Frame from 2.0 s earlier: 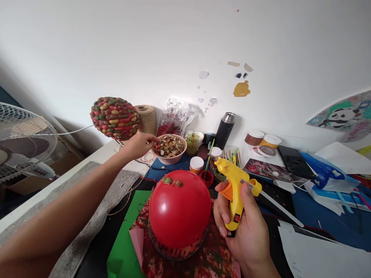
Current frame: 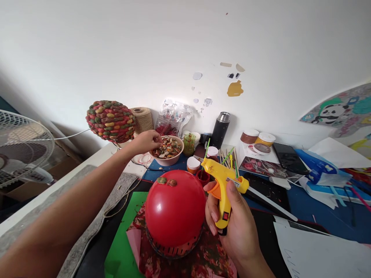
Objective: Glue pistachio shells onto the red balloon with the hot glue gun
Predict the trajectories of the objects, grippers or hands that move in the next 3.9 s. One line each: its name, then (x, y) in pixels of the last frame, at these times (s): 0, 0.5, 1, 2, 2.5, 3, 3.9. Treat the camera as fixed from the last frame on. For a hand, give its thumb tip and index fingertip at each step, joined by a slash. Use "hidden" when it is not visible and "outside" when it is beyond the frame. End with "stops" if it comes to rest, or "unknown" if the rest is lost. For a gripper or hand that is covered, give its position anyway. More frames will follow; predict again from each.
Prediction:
yellow hot glue gun: (224, 178) (224, 178) (224, 177) (237, 175) (243, 176) (255, 172) (245, 184)
left hand: (161, 144)/(160, 145) (169, 145)/(167, 141) (170, 143)/(168, 143) (205, 206)/(224, 210) (213, 216)/(230, 221) unknown
right hand: (230, 178)/(205, 190) (229, 178)/(206, 191) (229, 179)/(205, 190) (249, 179)/(216, 184) (256, 180)/(217, 178) (270, 175)/(226, 175) (252, 187)/(215, 194)

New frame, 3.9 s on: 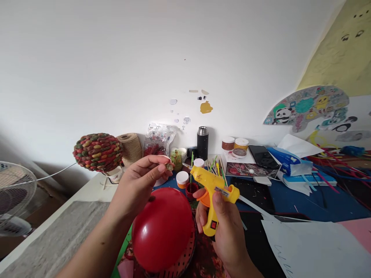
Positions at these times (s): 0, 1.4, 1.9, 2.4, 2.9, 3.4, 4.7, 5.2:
yellow hot glue gun: (214, 185) (209, 191) (209, 191) (209, 190) stops
red painted pistachio shell: (170, 166) (177, 171) (177, 171) (177, 171) stops
left hand: (169, 165)/(166, 162) (175, 172)/(172, 169) (177, 173)/(173, 170) (176, 173)/(172, 170) (175, 173)/(171, 169) stops
right hand: (216, 186)/(195, 201) (207, 196)/(193, 214) (207, 195)/(194, 214) (208, 195)/(195, 217) (211, 193)/(196, 217) (210, 192)/(196, 215) stops

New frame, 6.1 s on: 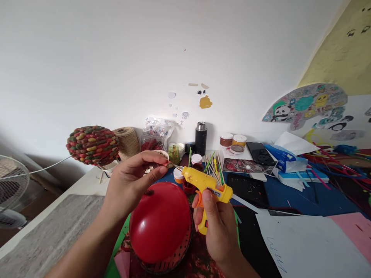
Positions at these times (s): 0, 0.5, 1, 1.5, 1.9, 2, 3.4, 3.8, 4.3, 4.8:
yellow hot glue gun: (206, 184) (205, 184) (202, 185) (215, 176) (215, 176) (215, 176) (210, 179) (209, 179) (202, 179) (202, 179)
red painted pistachio shell: (170, 164) (170, 164) (169, 164) (107, 145) hidden hidden hidden (138, 186) (133, 182) (133, 185)
left hand: (167, 167)/(163, 162) (166, 166)/(161, 162) (166, 166)/(161, 163) (108, 146)/(98, 145) (156, 183)/(160, 185) (159, 184)/(162, 186) (156, 190)/(159, 195) (134, 185)/(134, 185) stops
right hand: (205, 188)/(192, 209) (204, 188)/(192, 209) (201, 188)/(189, 210) (216, 176)/(200, 197) (216, 175)/(200, 195) (216, 176)/(200, 195) (209, 179)/(197, 196) (210, 178)/(198, 194) (203, 180)/(195, 195) (205, 182)/(197, 195)

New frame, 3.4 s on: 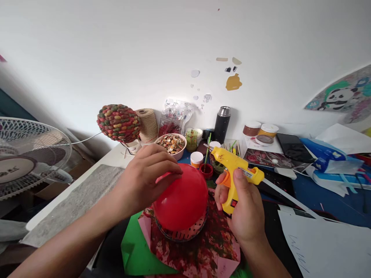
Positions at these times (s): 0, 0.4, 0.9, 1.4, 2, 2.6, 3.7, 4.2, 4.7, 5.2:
yellow hot glue gun: (237, 168) (235, 168) (228, 166) (226, 166) (224, 166) (220, 167) (224, 168) (218, 168) (238, 168) (226, 167)
red balloon: (181, 198) (181, 198) (181, 198) (181, 198) (181, 198) (174, 195) (177, 191) (175, 190) (183, 193) (181, 192)
red painted pistachio shell: hidden (160, 164) (155, 160) (154, 163) (148, 161) (138, 176) (147, 180) (144, 187) (152, 187) (150, 177)
left hand: (178, 170)/(181, 175) (157, 162)/(157, 163) (154, 161)/(152, 161) (153, 163)/(153, 164) (145, 160)/(147, 163) (134, 176)/(136, 178) (141, 180)/(142, 181) (140, 188)/(140, 188) (148, 188)/(150, 188) (146, 178)/(147, 178)
right hand: (238, 167)/(219, 182) (238, 166)/(219, 180) (230, 167)/(216, 181) (230, 170)/(218, 182) (227, 167)/(211, 179) (222, 165)/(209, 177) (226, 167)/(208, 178) (219, 165)/(206, 178) (241, 168)/(219, 175) (229, 167)/(211, 176)

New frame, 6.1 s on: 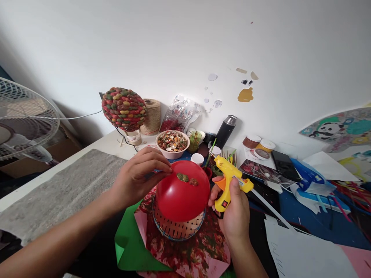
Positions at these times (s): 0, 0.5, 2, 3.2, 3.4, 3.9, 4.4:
red painted pistachio shell: (171, 173) (172, 174) (171, 174) (172, 174) (172, 174) (170, 171) (166, 164)
left hand: (171, 171)/(174, 175) (173, 173)/(175, 176) (164, 174)/(170, 173) (174, 174)/(175, 175) (173, 174)/(175, 170) (172, 194)/(175, 157) (166, 179)/(172, 156)
right hand: (237, 176)/(214, 182) (237, 175)/(214, 182) (235, 175)/(212, 181) (229, 176)/(210, 182) (229, 176)/(209, 182) (231, 177)/(210, 183) (234, 177)/(211, 184)

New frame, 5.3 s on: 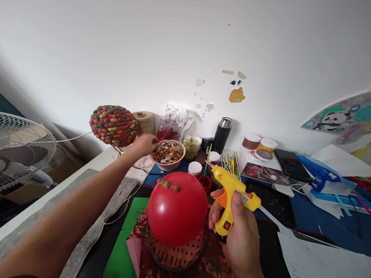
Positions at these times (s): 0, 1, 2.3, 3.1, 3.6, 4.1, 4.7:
yellow hot glue gun: (233, 188) (229, 188) (237, 193) (234, 186) (226, 168) (233, 173) (232, 177)
dark painted pistachio shell: hidden (154, 146) (185, 149) (177, 141) (180, 144) (193, 159) (207, 177)
left hand: (162, 143)/(159, 143) (156, 145)/(153, 143) (188, 153)/(186, 147) (178, 143)/(177, 143) (183, 145)/(181, 146) (194, 162)/(191, 156) (205, 178)/(199, 172)
right hand: (236, 191)/(213, 196) (230, 190)/(208, 196) (242, 197)/(211, 202) (239, 191)/(211, 200) (233, 169)/(204, 183) (231, 175)/(210, 186) (217, 178)/(209, 184)

